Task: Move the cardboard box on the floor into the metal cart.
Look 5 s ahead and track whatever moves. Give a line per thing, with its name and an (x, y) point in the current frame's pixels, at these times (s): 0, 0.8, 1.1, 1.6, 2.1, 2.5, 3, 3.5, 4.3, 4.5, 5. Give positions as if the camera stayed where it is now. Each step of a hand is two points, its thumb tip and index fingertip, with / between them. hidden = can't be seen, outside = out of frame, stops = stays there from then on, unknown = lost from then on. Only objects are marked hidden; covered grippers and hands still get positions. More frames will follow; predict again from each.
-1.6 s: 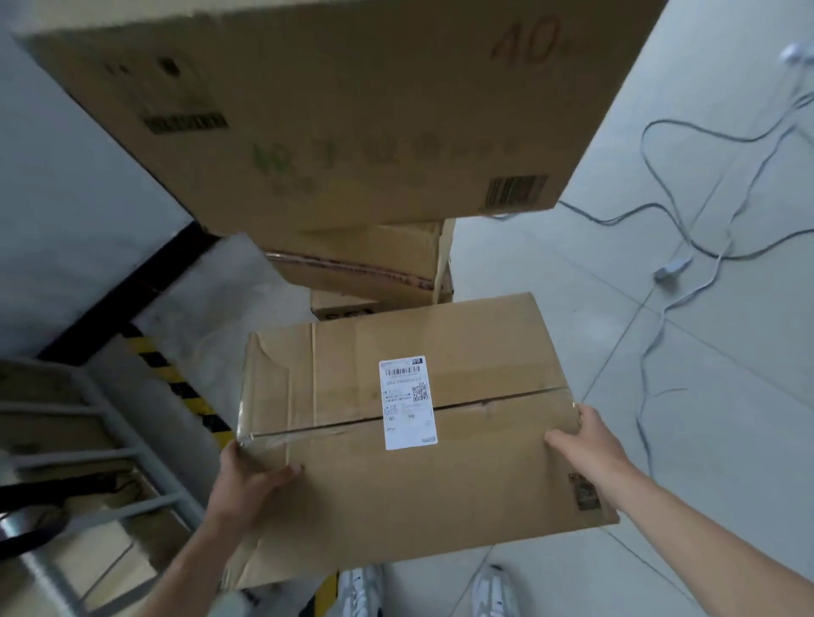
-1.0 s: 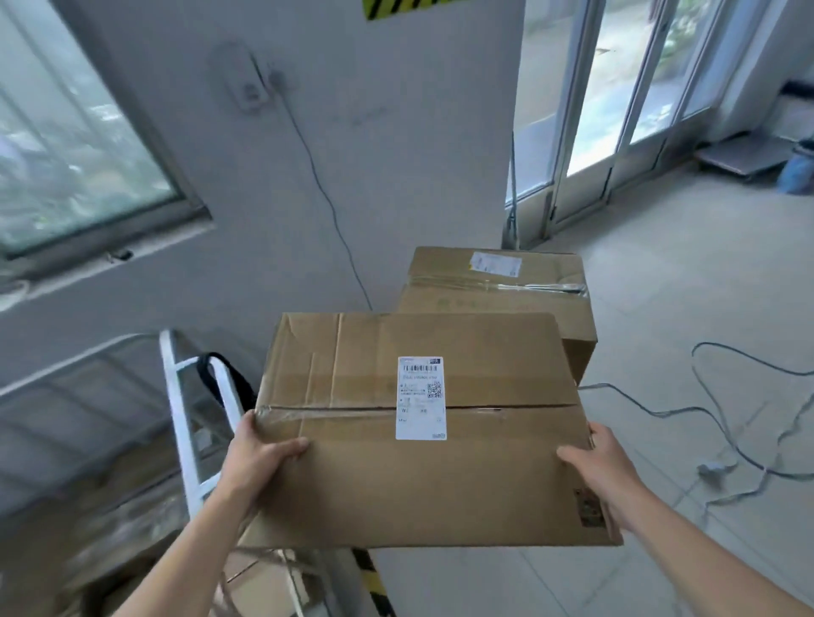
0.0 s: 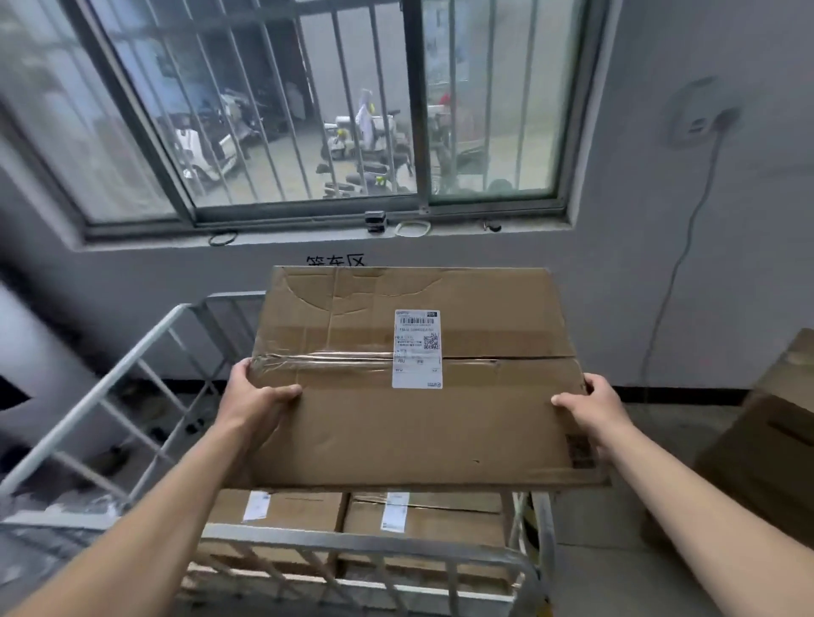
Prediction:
large plain taped cardboard box: (417, 378) (378, 427) (407, 465) (416, 482) (415, 487) (419, 495) stops
cardboard box with red 40 and green print: (766, 439) (766, 439) (766, 439) (766, 439) (766, 439) (766, 439) (766, 439) (766, 439) (766, 439) outside outside
left hand: (301, 390)/(262, 361) (306, 428)/(285, 415) (342, 459)/(324, 448) (356, 488)/(335, 477) (357, 494)/(333, 473) (404, 448)/(392, 423) (489, 387)/(488, 355) (808, 435)/(808, 389) outside outside/(794, 344) outside/(761, 336)
right hand: (550, 400)/(571, 381) (456, 445)/(468, 441) (481, 485)/(495, 484) (481, 497)/(504, 499) (478, 508)/(507, 497) (436, 446)/(456, 431) (537, 386)/(564, 368) outside outside outside outside

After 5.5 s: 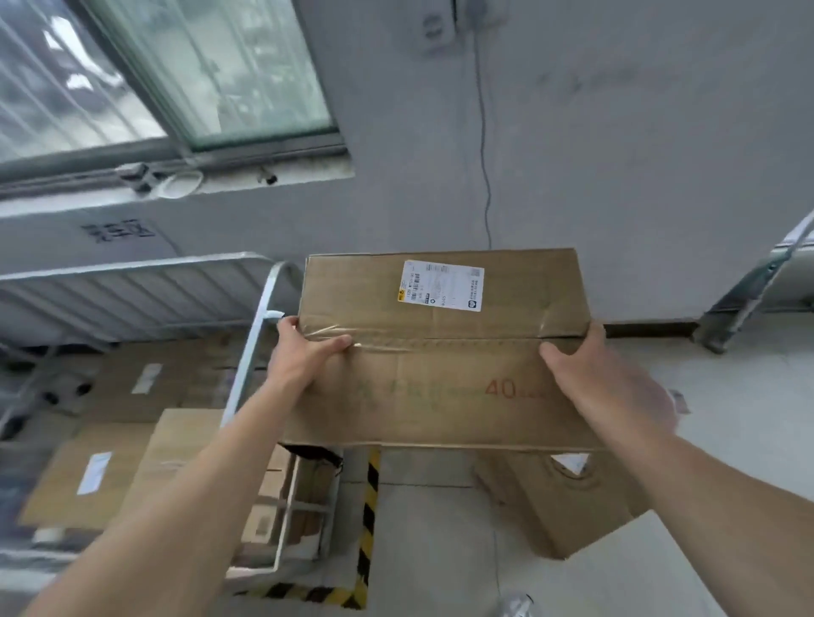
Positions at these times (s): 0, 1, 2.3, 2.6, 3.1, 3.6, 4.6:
cardboard box with red 40 and green print: (445, 350) outside (218, 346) (248, 355) stops
left hand: (351, 337)/(304, 321) outside (131, 338)/(122, 329) (172, 347)/(161, 337) (175, 352)/(161, 339) (188, 388)/(192, 366) (125, 562)/(177, 491)
right hand: (546, 342)/(588, 328) outside/(29, 382) (226, 343)/(255, 324) (258, 350)/(283, 334) (255, 365)/(269, 347) (229, 392)/(248, 371) (143, 579)/(199, 582)

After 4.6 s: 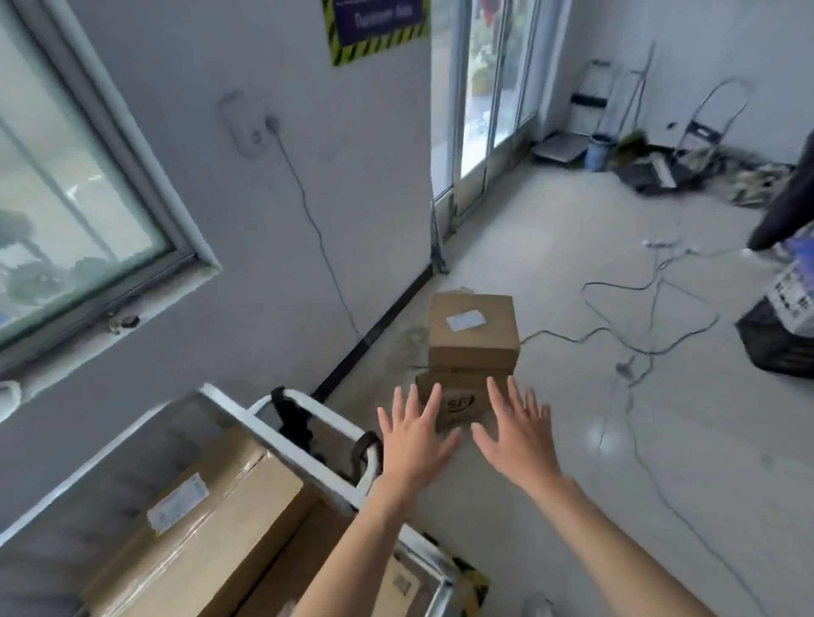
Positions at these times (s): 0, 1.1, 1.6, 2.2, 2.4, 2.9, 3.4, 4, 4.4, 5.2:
square cardboard box with round logo: (473, 331) (473, 331) (476, 334) (460, 321) (436, 308) (401, 372) (394, 585) outside (268, 590) (328, 576)
left hand: (460, 426)/(434, 381) (494, 292)/(475, 278) (461, 315)/(436, 311) (452, 296)/(427, 320) (438, 281)/(411, 308) (454, 339)/(433, 409) outside outside outside outside
right hand: (474, 420)/(494, 376) (521, 277)/(532, 262) (501, 318)/(518, 309) (489, 279)/(490, 271) (468, 257)/(465, 248) (445, 287)/(413, 262) (457, 448)/(406, 404) (299, 534)/(267, 489) (294, 530)/(284, 479) (324, 555)/(304, 527)

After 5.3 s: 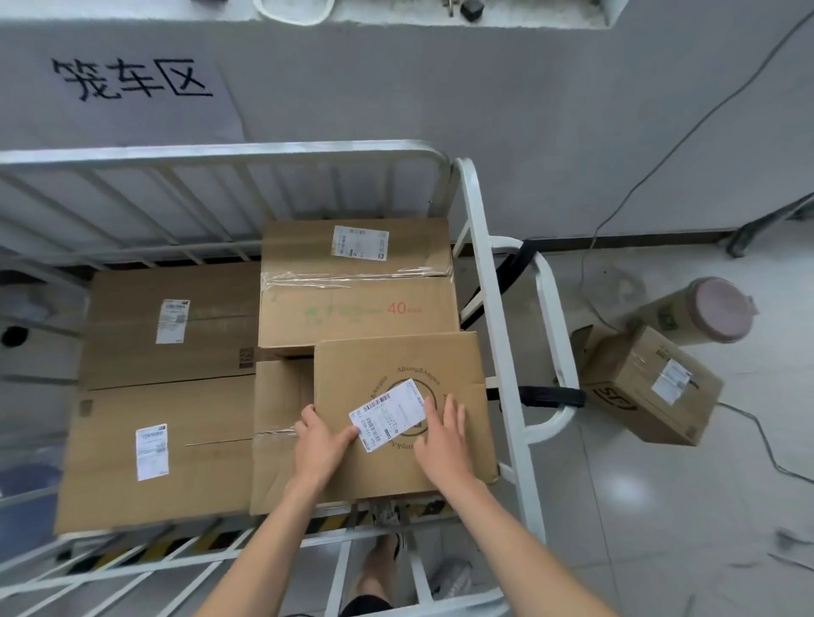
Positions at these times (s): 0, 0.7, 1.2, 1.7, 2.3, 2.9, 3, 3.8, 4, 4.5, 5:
small cardboard box with black print and label: (656, 385) (656, 385) (656, 385) (656, 385) (671, 383) (708, 342) (737, 318) outside outside outside (6, 578)
left hand: (359, 429)/(311, 409) (693, 483)/(650, 419) outside (788, 435)/(752, 398) (667, 374)/(634, 350) (708, 339)/(665, 328) (748, 318)/(694, 306) outside outside outside outside
right hand: (427, 437)/(431, 392) (689, 493)/(718, 448) outside outside (717, 411)/(720, 409) (769, 356)/(774, 342) (804, 332)/(808, 315) outside outside outside (112, 561)/(174, 461)

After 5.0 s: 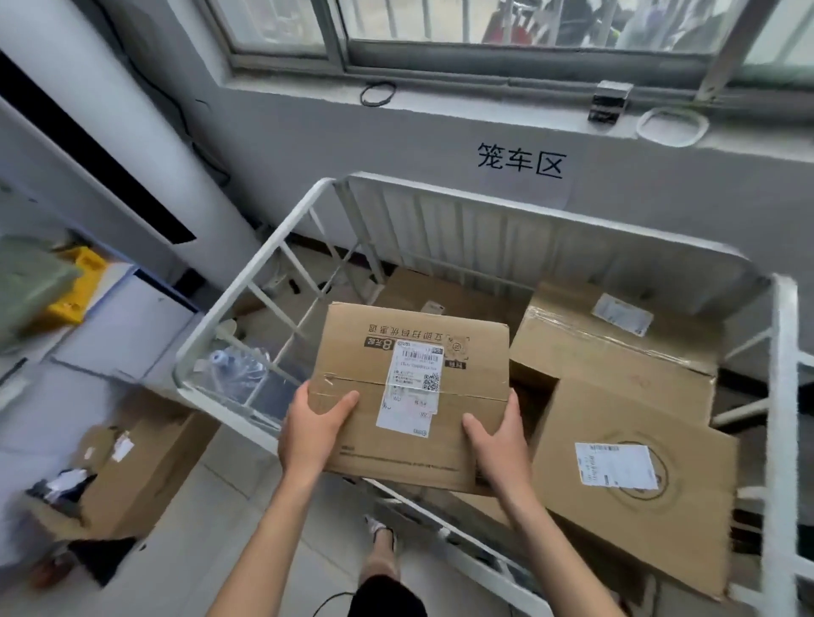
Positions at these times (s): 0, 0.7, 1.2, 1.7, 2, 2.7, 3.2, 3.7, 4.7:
small cardboard box with black print and label: (410, 392) (383, 377) (425, 357) (397, 407) (397, 405) (394, 394) stops
left hand: (355, 391)/(327, 383) (353, 362)/(341, 357) (397, 354)/(387, 343) (368, 409)/(360, 395) (369, 406)/(359, 392) (426, 448)/(440, 415) outside outside outside
right hand: (465, 414)/(505, 383) (406, 392)/(441, 387) (446, 373)/(477, 370) (419, 431)/(453, 427) (422, 428)/(455, 423) (462, 465)/(510, 463) outside outside outside

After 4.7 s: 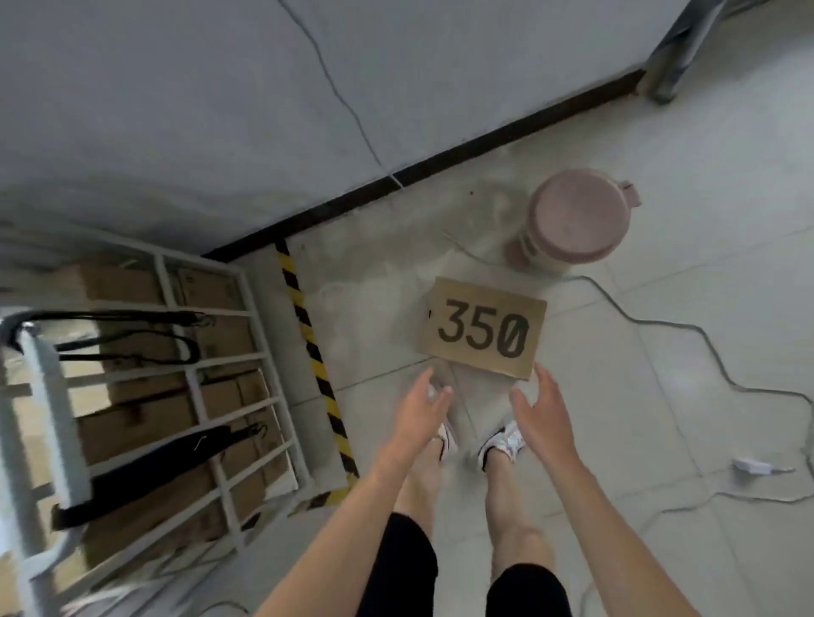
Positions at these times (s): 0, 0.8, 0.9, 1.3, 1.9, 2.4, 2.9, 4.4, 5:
brown shoe box marked 350: (485, 328) (483, 329) (483, 330) (488, 306) (316, 370) outside outside outside outside
left hand: (450, 386)/(429, 367) (445, 330)/(424, 327) (444, 332)/(424, 330) (433, 323)/(409, 317) (193, 523)/(127, 504) outside outside outside outside
right hand: (516, 390)/(538, 366) (513, 343)/(531, 348) (517, 346)/(533, 347) (543, 322)/(553, 311) (481, 346)/(544, 223) outside outside outside outside

